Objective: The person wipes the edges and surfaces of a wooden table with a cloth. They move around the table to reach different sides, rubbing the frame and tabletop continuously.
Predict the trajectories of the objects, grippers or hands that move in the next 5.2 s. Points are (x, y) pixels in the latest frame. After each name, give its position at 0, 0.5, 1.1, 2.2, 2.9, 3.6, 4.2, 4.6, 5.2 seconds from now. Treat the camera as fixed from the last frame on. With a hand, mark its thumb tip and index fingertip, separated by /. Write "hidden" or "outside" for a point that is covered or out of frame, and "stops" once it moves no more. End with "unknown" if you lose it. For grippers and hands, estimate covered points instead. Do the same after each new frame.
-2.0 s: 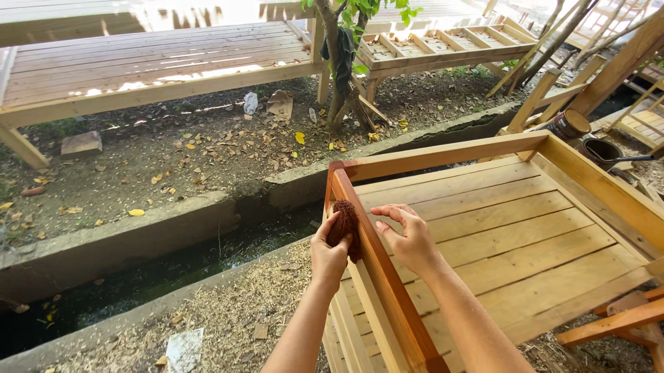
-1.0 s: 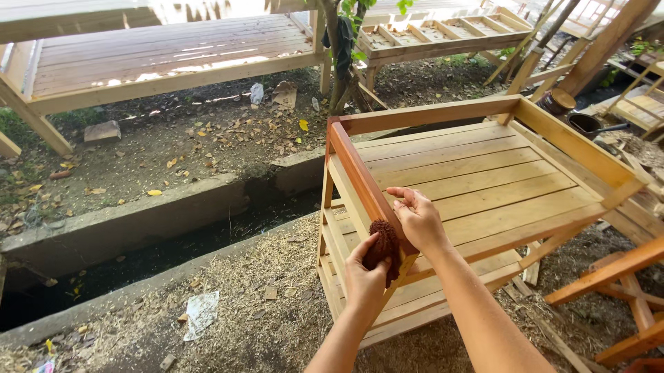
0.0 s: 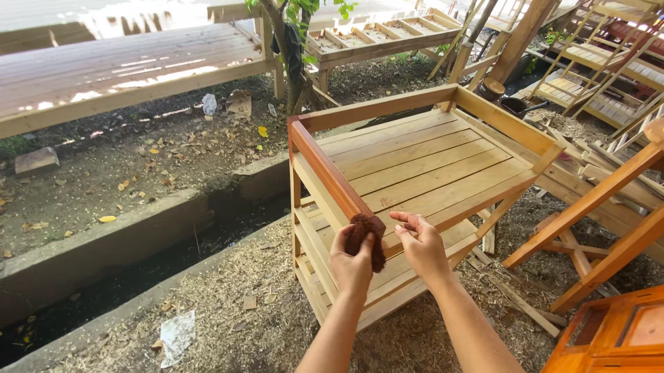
reddish-brown cloth: (366, 237) (352, 270) (358, 257) (343, 261) (328, 227) (303, 195) (295, 186) (305, 202) (321, 234)
left hand: (371, 234)/(358, 225) (359, 266)/(347, 259) (365, 257)/(354, 251) (348, 260)/(340, 250) (332, 220)/(324, 214) (306, 189)/(300, 182) (299, 182)/(291, 172) (307, 197)/(299, 188) (324, 225)/(314, 216)
right hand: (398, 226)/(392, 215) (389, 229)/(381, 220) (397, 226)/(387, 219) (371, 206)/(362, 199) (357, 179)/(352, 170) (327, 166)/(325, 148) (338, 168)/(335, 150) (340, 170)/(336, 154) (353, 180)/(347, 164)

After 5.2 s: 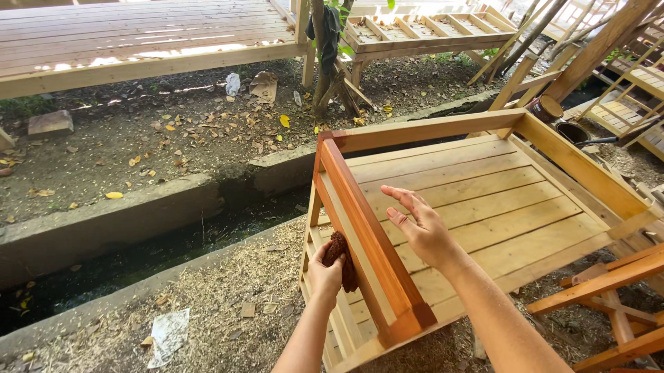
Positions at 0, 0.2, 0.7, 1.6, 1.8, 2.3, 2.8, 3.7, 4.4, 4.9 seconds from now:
reddish-brown cloth: (339, 258) (345, 271) (363, 309) (310, 305) (288, 275) (325, 278) (326, 232) (322, 257) (310, 282) (305, 284)
left hand: (345, 249)/(334, 235) (352, 266)/(341, 249) (367, 312)/(357, 289) (314, 302)/(302, 284) (289, 271)/(277, 257) (311, 269)/(324, 255) (313, 227)/(318, 215) (329, 233)/(330, 242) (323, 263)/(329, 266) (324, 264)/(329, 278)
right hand: (390, 212)/(384, 190) (400, 219)/(392, 196) (413, 240)/(403, 219) (355, 281)/(352, 256) (325, 273)/(337, 238) (329, 270)/(337, 251) (320, 231)/(341, 213) (352, 260)/(348, 257) (339, 300)/(331, 293) (335, 273)/(352, 275)

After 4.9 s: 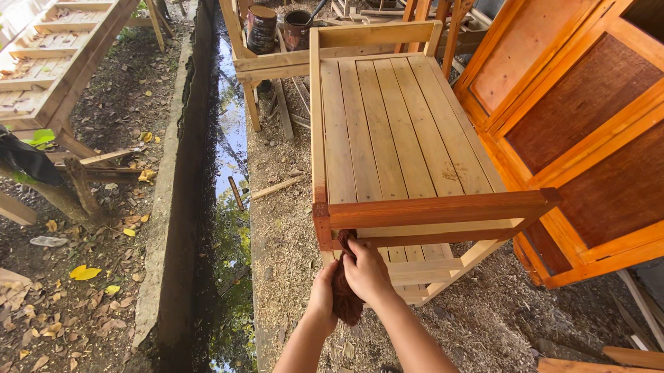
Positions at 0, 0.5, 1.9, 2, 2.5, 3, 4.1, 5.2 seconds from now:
reddish-brown cloth: (345, 288) (345, 293) (337, 298) (339, 303) (321, 285) (342, 300) (468, 293) (445, 286)
left hand: (333, 262)/(345, 262) (330, 263)/(344, 268) (323, 278)/(333, 278) (325, 282)/(336, 284) (299, 272)/(311, 270) (331, 275)/(347, 273) (456, 266)/(473, 274) (430, 262)/(455, 266)
right hand: (346, 254)/(349, 240) (337, 251)/(341, 239) (336, 270)/(333, 262) (343, 280)/(334, 270) (322, 265)/(320, 256) (342, 262)/(342, 241) (475, 253)/(480, 233) (450, 252)/(461, 224)

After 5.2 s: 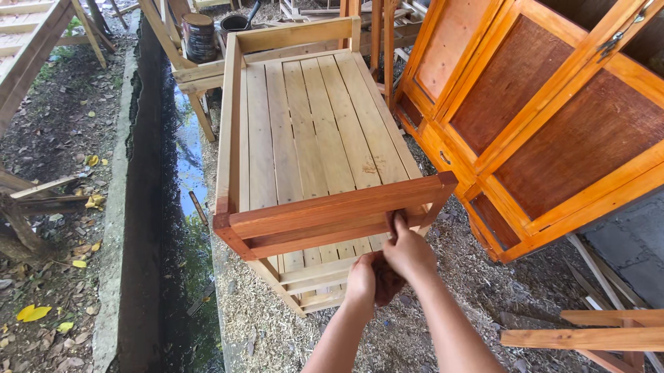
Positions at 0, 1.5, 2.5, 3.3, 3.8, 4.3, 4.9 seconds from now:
reddish-brown cloth: (387, 276) (363, 287) (399, 262) (388, 252) (399, 258) (406, 277) (403, 275)
left hand: (371, 254)/(394, 255) (349, 267)/(362, 264) (378, 256)/(382, 252) (367, 254)/(361, 244) (383, 252)/(385, 246) (398, 266)/(398, 262) (395, 263)/(393, 257)
right hand: (388, 242)/(399, 213) (363, 255)/(365, 230) (412, 250)/(398, 241) (400, 244)/(391, 228) (413, 251)/(401, 235) (410, 248)/(412, 233) (407, 237)/(412, 221)

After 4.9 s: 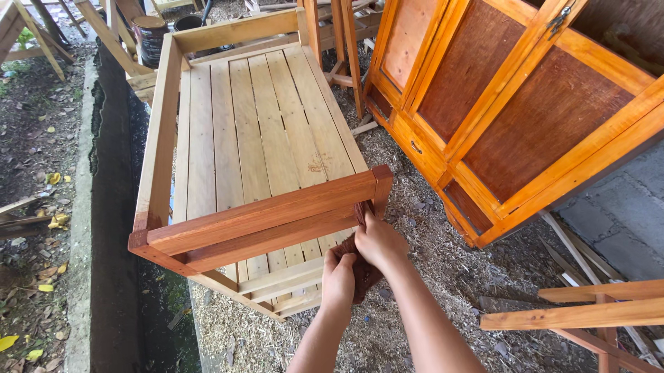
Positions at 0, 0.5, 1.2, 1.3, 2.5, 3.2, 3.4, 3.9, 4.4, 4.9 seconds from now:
reddish-brown cloth: (360, 266) (383, 279) (388, 172) (388, 174) (391, 195) (381, 218) (377, 220) (320, 242) (224, 268) (178, 290)
left hand: (349, 254)/(349, 249) (366, 262)/(368, 252) (349, 248)/(356, 238) (349, 253)/(355, 243) (332, 256)/(338, 249) (305, 279)/(312, 272) (287, 284)/(294, 276) (246, 289)/(250, 274) (173, 312)/(177, 297) (158, 306)/(159, 292)
right hand: (362, 227)/(368, 211) (393, 254)/(394, 228) (374, 188)/(394, 167) (377, 189)/(391, 171) (379, 204)/(394, 195) (366, 222)/(394, 208) (364, 220)/(388, 214) (305, 243)/(327, 236) (207, 275)/(229, 261) (171, 308)/(179, 285)

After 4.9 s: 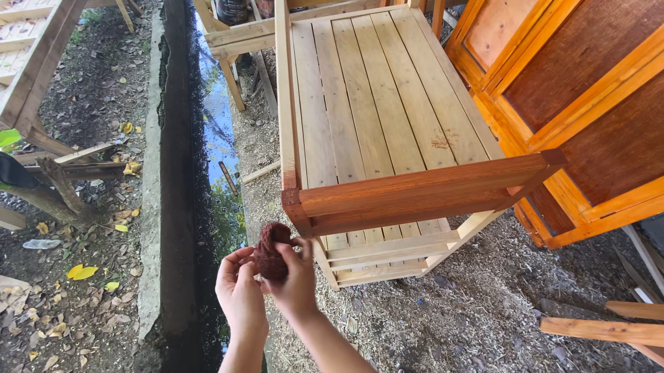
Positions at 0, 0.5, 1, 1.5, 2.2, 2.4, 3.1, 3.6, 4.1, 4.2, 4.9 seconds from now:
reddish-brown cloth: (272, 253) (315, 242) (401, 235) (473, 225) (452, 235) (445, 227) (496, 212) (371, 190) (365, 198) (385, 205) (485, 195)
slatted wooden table with rails and shelves: (380, 104) (380, 104) (380, 104) (380, 104) (380, 104) (380, 104) (380, 104) (380, 104) (389, 110) (396, 111) (457, 98)
left hand: (252, 265)/(252, 252) (285, 265)/(286, 253) (348, 257)/(350, 248) (411, 255)/(413, 246) (416, 243)/(419, 234) (402, 247)/(404, 238) (422, 223)/(424, 214) (306, 195)/(303, 184) (302, 198)/(299, 197) (313, 200)/(309, 198) (401, 186)/(396, 179)
right hand: (265, 268)/(274, 248) (315, 255)/(321, 248) (404, 244)/(408, 236) (470, 228)/(486, 222) (436, 243)/(460, 231) (436, 222)/(453, 217) (484, 205)/(513, 202) (361, 187)/(388, 174) (362, 187)/(383, 174) (379, 194)/(396, 184) (486, 181)/(500, 163)

